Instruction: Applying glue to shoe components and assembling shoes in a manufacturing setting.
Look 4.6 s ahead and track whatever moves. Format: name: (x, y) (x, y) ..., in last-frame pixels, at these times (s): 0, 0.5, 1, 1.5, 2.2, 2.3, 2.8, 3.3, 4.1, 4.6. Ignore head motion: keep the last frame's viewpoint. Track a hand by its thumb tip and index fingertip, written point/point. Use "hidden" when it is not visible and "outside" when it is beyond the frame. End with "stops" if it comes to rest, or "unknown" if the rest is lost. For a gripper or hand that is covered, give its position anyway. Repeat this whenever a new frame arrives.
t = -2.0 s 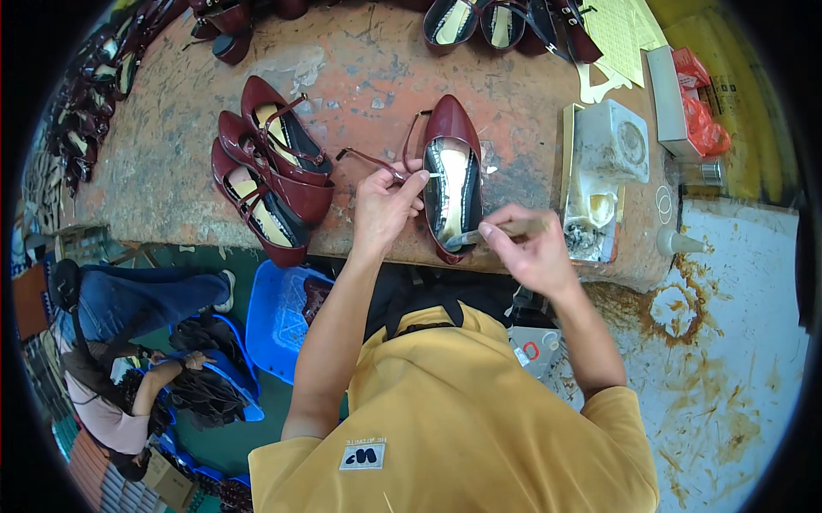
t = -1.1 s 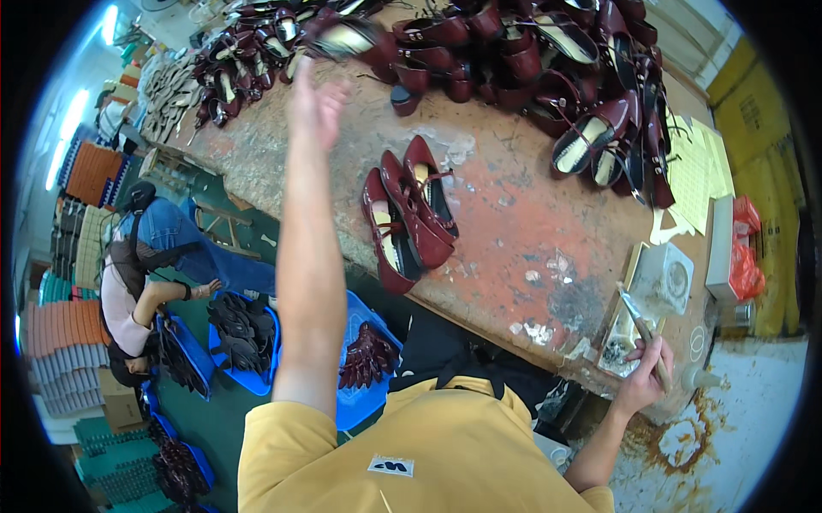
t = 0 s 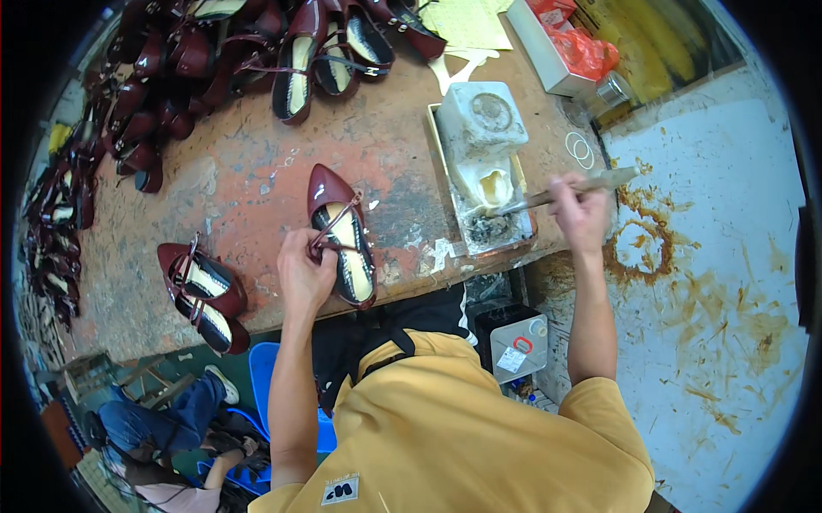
wooden glue brush: (555, 195) (378, 231) (387, 261) (409, 252) (541, 201) (535, 198) (561, 189) (345, 236) (346, 250) (459, 207)
burgundy strapped shoe: (342, 235) (352, 232) (358, 230) (348, 230) hidden hidden hidden hidden hidden hidden
burgundy strapped shoe: (203, 277) (203, 277) (203, 277) (203, 277) (209, 246) (244, 228) (324, 238) (332, 234) (329, 230) (67, 201)
left hand: (326, 245)/(320, 237) (317, 229)/(319, 228) (325, 231)/(327, 225) (322, 234)/(322, 240) (186, 258)/(172, 235) (217, 235)/(205, 211) (289, 241)/(295, 245) (305, 239)/(312, 236) (309, 236)/(313, 243) (88, 249)/(100, 232)
right hand: (556, 175)/(551, 190) (373, 231)/(371, 224) (384, 267)/(377, 265) (417, 252)/(410, 241) (544, 194)/(541, 197) (535, 189)/(532, 193) (565, 176)/(560, 191) (340, 236)/(338, 231) (340, 251)/(337, 245) (480, 205)/(470, 198)

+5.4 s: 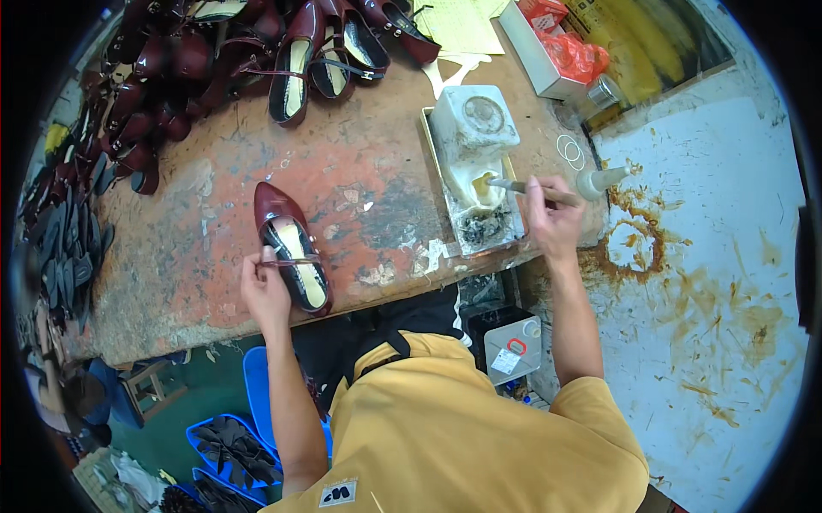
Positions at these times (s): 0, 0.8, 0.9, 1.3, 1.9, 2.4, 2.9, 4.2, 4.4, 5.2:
wooden glue brush: (534, 191) (310, 251) (336, 265) (307, 246) (476, 211) (421, 131) hidden (456, 182) (482, 207) (541, 211)
burgundy strapped shoe: (293, 248) (288, 251) (288, 252) (287, 248) (210, 264) hidden hidden hidden hidden hidden
nested stack of burgundy shoes: (307, 382) (307, 382) (307, 382) (307, 382) (307, 382) (307, 382) (303, 395) (134, 318) (177, 262) (171, 285)
burgundy strapped shoe: hidden hidden hidden hidden hidden hidden hidden (101, 290) (202, 196) (197, 163)
left hand: (269, 255)/(270, 257) (275, 254)/(285, 253) (277, 254)/(287, 253) (278, 249)/(289, 251) (207, 261)/(219, 262) (278, 356)/(271, 348) (300, 379)/(284, 396) (199, 348)/(182, 317) (216, 293)/(218, 282) (183, 164)/(175, 153)
right hand: (525, 183)/(525, 189) (306, 249)/(304, 248) (323, 263)/(326, 263) (306, 251)/(297, 245) (496, 208)/(487, 201) (426, 113)/(429, 112) (230, 291)/(228, 283) (492, 169)/(474, 173) (521, 195)/(500, 198) (551, 205)/(548, 200)

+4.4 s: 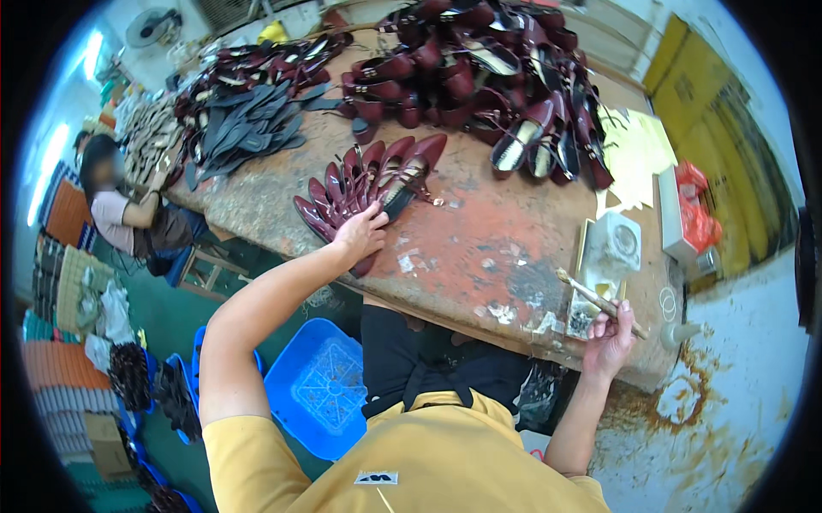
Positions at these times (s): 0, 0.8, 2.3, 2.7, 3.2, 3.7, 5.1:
wooden glue brush: (601, 303) (633, 333) (516, 317) (511, 285) (523, 313) (613, 324) (503, 271)
burgundy strapped shoe: (411, 177) (427, 153) (494, 282) (495, 280) (496, 285) hidden hidden
burgundy strapped shoe: (390, 167) hidden (398, 175) (398, 175) (398, 175) (398, 175) (483, 265)
left hand: (368, 247)/(374, 241) (419, 146)/(417, 134) (476, 269)/(478, 272) (477, 267)/(479, 269) (482, 280)/(477, 283) (389, 148)/(375, 143) (465, 260)/(467, 261)
right hand: (629, 305)/(615, 302) (642, 331)/(641, 328) (517, 308)/(517, 312) (510, 285)/(505, 276) (526, 308)/(526, 302) (617, 324)/(614, 318) (501, 271)/(502, 266)

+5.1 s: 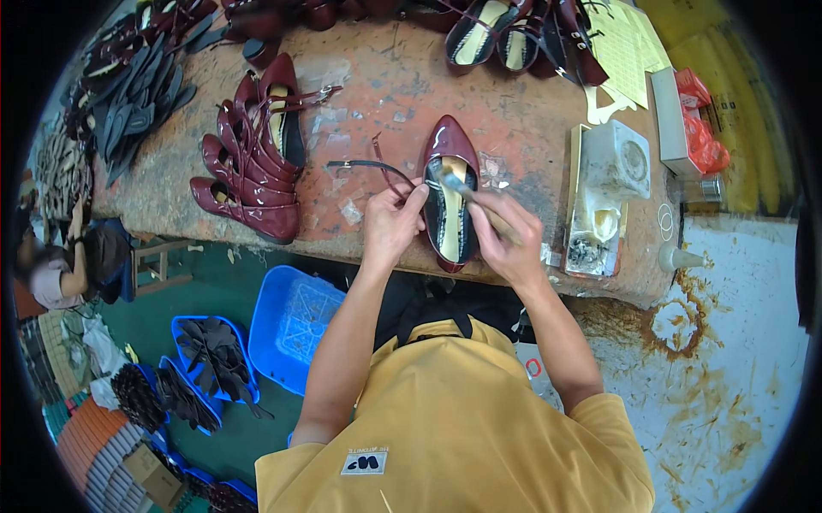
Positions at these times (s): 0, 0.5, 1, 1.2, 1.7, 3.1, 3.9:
wooden glue brush: (482, 205) (484, 196) (607, 241) (630, 248) (631, 236) (507, 248) (641, 262)
burgundy strapped shoe: (450, 192) (451, 191) (174, 10) hidden hidden hidden hidden
burgundy strapped shoe: (281, 113) (281, 113) (281, 113) (295, 99) (414, 117) (469, 207) (215, 21)
burgundy strapped shoe: (252, 118) (252, 118) (252, 118) (271, 117) (332, 119) (403, 156) (403, 156)
left hand: (425, 186)/(427, 184) (427, 187)/(429, 189) (180, 76)/(190, 77) (276, 104)/(256, 81) (379, 116)/(383, 97) (446, 190)/(444, 184) (191, 101)/(205, 93)
right hand: (479, 206)/(479, 200) (477, 200)/(471, 187) (622, 245)/(615, 233) (640, 253)/(635, 244) (633, 227)/(630, 231) (494, 252)/(489, 245) (663, 269)/(650, 262)

